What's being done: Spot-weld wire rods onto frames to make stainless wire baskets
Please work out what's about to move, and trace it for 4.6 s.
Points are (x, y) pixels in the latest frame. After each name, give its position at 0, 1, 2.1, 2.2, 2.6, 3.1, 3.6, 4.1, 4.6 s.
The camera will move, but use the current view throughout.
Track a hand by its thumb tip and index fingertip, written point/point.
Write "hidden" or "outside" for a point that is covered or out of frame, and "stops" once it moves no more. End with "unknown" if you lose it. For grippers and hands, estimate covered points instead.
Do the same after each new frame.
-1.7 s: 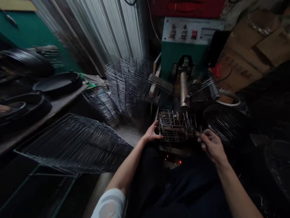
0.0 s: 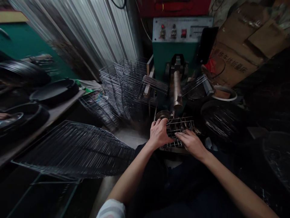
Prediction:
wire basket: (178, 131) (173, 122) (173, 135) (173, 135) (177, 143) (181, 133) (179, 133) (177, 128) (174, 123)
left hand: (173, 138)/(169, 121) (172, 124)/(166, 107) (158, 146)/(154, 126) (158, 149)/(155, 128) (171, 149)/(172, 129) (174, 142)/(171, 123) (173, 140)/(169, 121) (173, 134)/(168, 118) (172, 125)/(167, 110)
right hand: (182, 138)/(174, 134) (179, 122)/(180, 122) (191, 156)/(184, 145) (189, 158)/(181, 155) (179, 147)/(176, 148) (183, 141)/(176, 136) (181, 139)/(175, 135) (180, 132)/(174, 129) (178, 122)/(181, 120)

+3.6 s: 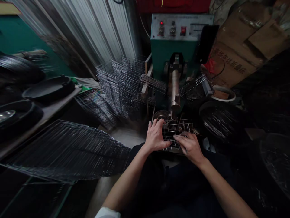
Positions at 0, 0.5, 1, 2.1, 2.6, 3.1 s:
wire basket: (177, 134) (175, 129) (172, 124) (172, 120) (169, 120) (172, 121)
left hand: (170, 141)/(166, 122) (170, 135)/(166, 118) (169, 126)/(164, 111) (167, 121)/(165, 106) (161, 106)/(161, 107) (156, 115)/(156, 116)
right hand: (178, 141)/(172, 136) (178, 134)/(172, 131) (176, 123)/(178, 121) (177, 119)/(179, 121) (185, 103)/(186, 104) (191, 105)/(192, 109)

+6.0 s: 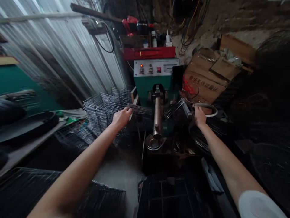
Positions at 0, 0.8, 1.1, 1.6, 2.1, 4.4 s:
wire basket frame: (169, 197) (169, 197) (169, 197) outside outside (181, 216)
bent wire rod: (137, 110) (129, 200) outside hidden hidden hidden
bent wire rod: (185, 108) (191, 120) (230, 208) hidden hidden hidden
left hand: (129, 115)/(131, 113) (127, 174)/(130, 169) (149, 217)/(151, 208) (149, 210)/(154, 198) (154, 214)/(156, 195) unknown
right hand: (193, 112)/(193, 108) (212, 125)/(209, 122) (248, 190)/(243, 177) (210, 210)/(206, 192) (208, 217)/(204, 194) unknown

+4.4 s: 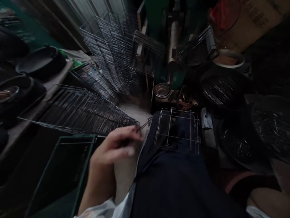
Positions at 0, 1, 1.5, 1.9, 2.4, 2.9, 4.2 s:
rectangular wire rim: hidden hidden (177, 109) (179, 128) (178, 135) (179, 132) hidden

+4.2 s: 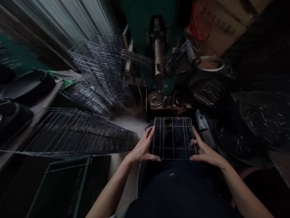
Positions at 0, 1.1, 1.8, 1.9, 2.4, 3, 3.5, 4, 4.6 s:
wire basket frame: (173, 139) (172, 131) (176, 136) (176, 136) (175, 135) (175, 135) (175, 135) (174, 136) (172, 142)
left hand: (159, 162)/(154, 126) (160, 141)/(154, 124) (150, 133)/(153, 126) (152, 131)/(151, 125) (155, 128)/(154, 123) (155, 131)/(155, 123) (156, 134)/(155, 128) (156, 157)/(154, 128) (176, 140)/(185, 108)
right hand: (190, 157)/(194, 128) (213, 92)/(212, 95) (206, 142)/(201, 137) (206, 144)/(201, 139) (197, 136)/(194, 131) (194, 133)/(191, 129) (192, 137)/(189, 129) (192, 151)/(190, 129) (193, 158)/(191, 138)

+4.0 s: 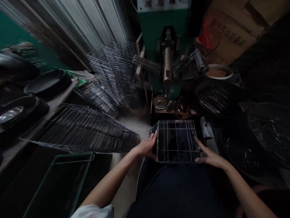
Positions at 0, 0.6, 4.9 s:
wire basket frame: (177, 141) (176, 147) hidden
left hand: (158, 161)/(158, 132) (180, 145)/(191, 114) unknown
right hand: (196, 159)/(195, 136) (196, 167)/(195, 146) unknown

